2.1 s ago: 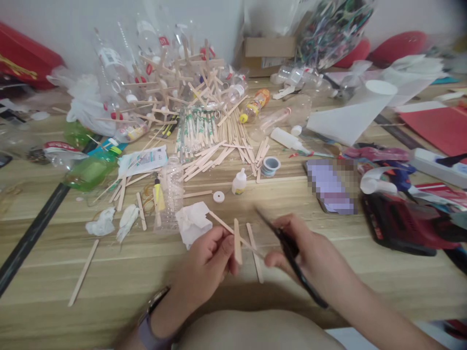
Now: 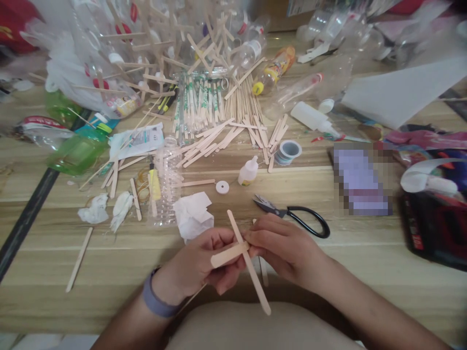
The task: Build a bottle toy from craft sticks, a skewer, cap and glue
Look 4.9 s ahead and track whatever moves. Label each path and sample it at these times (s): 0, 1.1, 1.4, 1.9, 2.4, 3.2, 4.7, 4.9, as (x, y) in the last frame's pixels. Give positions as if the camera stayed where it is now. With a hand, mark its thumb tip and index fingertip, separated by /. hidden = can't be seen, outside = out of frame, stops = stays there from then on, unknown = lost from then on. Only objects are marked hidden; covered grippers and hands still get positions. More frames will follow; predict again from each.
craft-stick propeller on a skewer: (242, 249) (245, 241) (244, 238) (242, 239) (242, 242) (244, 240) (245, 247) (244, 249)
left hand: (252, 246)/(246, 263) (246, 240)/(246, 257) (244, 238)/(248, 255) (241, 238)/(242, 263) (246, 242)/(243, 263) (243, 238)/(241, 269) (244, 241)/(248, 252) (245, 246)/(247, 254)
right hand: (253, 243)/(244, 251) (251, 241)/(249, 253) (250, 237)/(241, 237) (251, 243)/(242, 240) (252, 250)/(243, 254) (250, 245)/(244, 242) (252, 248)/(247, 245) (249, 251)/(246, 250)

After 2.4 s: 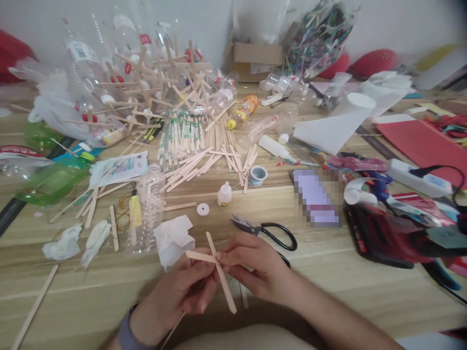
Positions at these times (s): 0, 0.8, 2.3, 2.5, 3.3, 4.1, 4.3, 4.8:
craft-stick propeller on a skewer: (217, 260) (218, 258) (218, 264) (218, 265) (217, 277) (218, 278) (218, 278) (219, 272)
left hand: (219, 258)/(219, 282) (216, 255)/(216, 287) (218, 258)/(223, 269) (218, 263)/(221, 272) (222, 281)/(223, 287) (226, 281)/(223, 292) (226, 281)/(224, 292) (224, 275)/(222, 285)
right hand: (225, 267)/(217, 271) (223, 261)/(217, 259) (223, 263)/(220, 262) (221, 267)/(219, 267) (220, 279)/(220, 280) (220, 280)/(222, 282) (221, 281)/(222, 283) (221, 272)/(222, 273)

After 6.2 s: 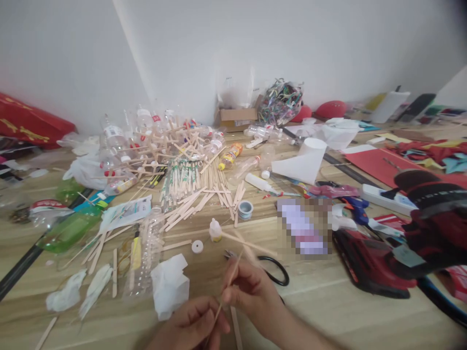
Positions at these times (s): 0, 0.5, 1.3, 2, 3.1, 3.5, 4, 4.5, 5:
craft-stick propeller on a skewer: (243, 247) (242, 238) (267, 218) (289, 205) (221, 252) (223, 255) (252, 219) (250, 224) (247, 226)
white bottle cap with a hole: (197, 246) (197, 246) (195, 257) (203, 294) (213, 281) (218, 282) (247, 237) (246, 243) (244, 247)
small glue bottle: (215, 230) (215, 230) (215, 230) (215, 230) (215, 230) (215, 230) (215, 230) (212, 223) (197, 213)
left hand: (217, 309)/(222, 333) (215, 287)/(217, 309) (194, 263)/(198, 252) (201, 303)/(207, 280) (218, 280)/(219, 268) (216, 275)/(222, 274) (208, 258)/(205, 246) (215, 227)/(213, 228) (199, 218)/(198, 214)
right hand: (221, 302)/(229, 300) (227, 272)/(229, 281) (255, 231)/(256, 240) (267, 221)/(268, 229) (216, 283)/(207, 283) (216, 287)/(212, 283) (244, 231)/(246, 239) (241, 235)/(247, 246) (239, 239)/(246, 252)

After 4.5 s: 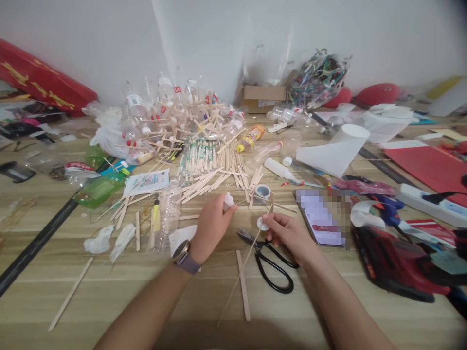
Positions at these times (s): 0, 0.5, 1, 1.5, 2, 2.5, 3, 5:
craft-stick propeller on a skewer: (271, 206) (266, 208) (265, 210) (266, 209) (266, 209) (261, 213) stops
white bottle cap with a hole: (263, 224) (260, 227) (259, 229) (259, 229) (258, 229) (254, 245) stops
small glue bottle: (228, 201) (214, 191) stops
blue-gray spool of thread: (262, 193) (262, 193) (262, 193) (262, 193) (262, 193) (262, 193) (254, 197) (280, 186)
left hand: (232, 205)/(230, 206) (216, 195)/(215, 191) (212, 225)/(210, 224) (198, 213)/(202, 213) (209, 222)/(215, 225) (221, 245)/(224, 253) (210, 235)/(209, 247) (160, 227)/(158, 233)
right hand: (259, 215)/(263, 227) (256, 220)/(261, 232) (258, 219)/(264, 234) (264, 219)/(266, 224) (266, 217)/(267, 222) (241, 242)/(226, 231) (241, 245)/(227, 232) (280, 181)/(273, 177)

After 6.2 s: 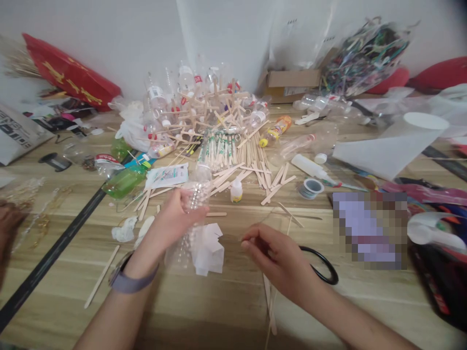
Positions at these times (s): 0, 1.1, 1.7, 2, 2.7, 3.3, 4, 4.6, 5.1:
clear ribbed plastic bottle: (188, 216) (218, 255) (219, 258) (220, 249) (218, 259) (221, 265) (226, 261) (223, 275) (222, 287)
left hand: (206, 206)/(193, 198) (218, 209)/(229, 209) (214, 210)/(227, 210) (216, 213)/(218, 212) (223, 227)/(212, 205) (224, 222)/(220, 206) (238, 234)/(218, 205) (247, 249)/(238, 208) (241, 242)/(253, 225)
right hand: (245, 241)/(243, 248) (265, 227)/(265, 234) (245, 249)/(243, 256) (249, 242)/(247, 249) (244, 238)/(246, 248) (257, 232)/(257, 241) (245, 233)/(240, 233) (234, 234)/(259, 221) (248, 226)/(263, 197)

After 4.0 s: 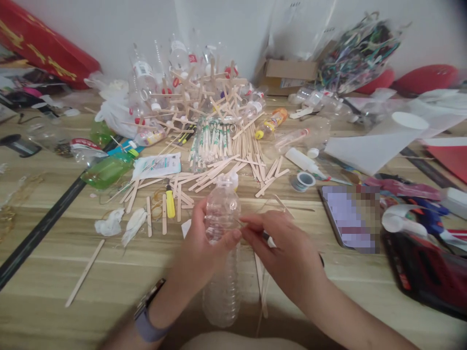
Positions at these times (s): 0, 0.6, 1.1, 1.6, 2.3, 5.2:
clear ribbed plastic bottle: (223, 253) (222, 269) (224, 282) (226, 280) (220, 278) (207, 256)
left hand: (237, 226)/(215, 197) (248, 243)/(237, 200) (244, 236)/(253, 218) (246, 233)/(255, 212) (227, 223)/(244, 215) (197, 216)/(232, 207)
right hand: (245, 226)/(240, 226) (234, 227)/(259, 214) (251, 219)/(266, 190) (253, 213)/(258, 190) (250, 227)/(253, 194) (283, 197)/(276, 190)

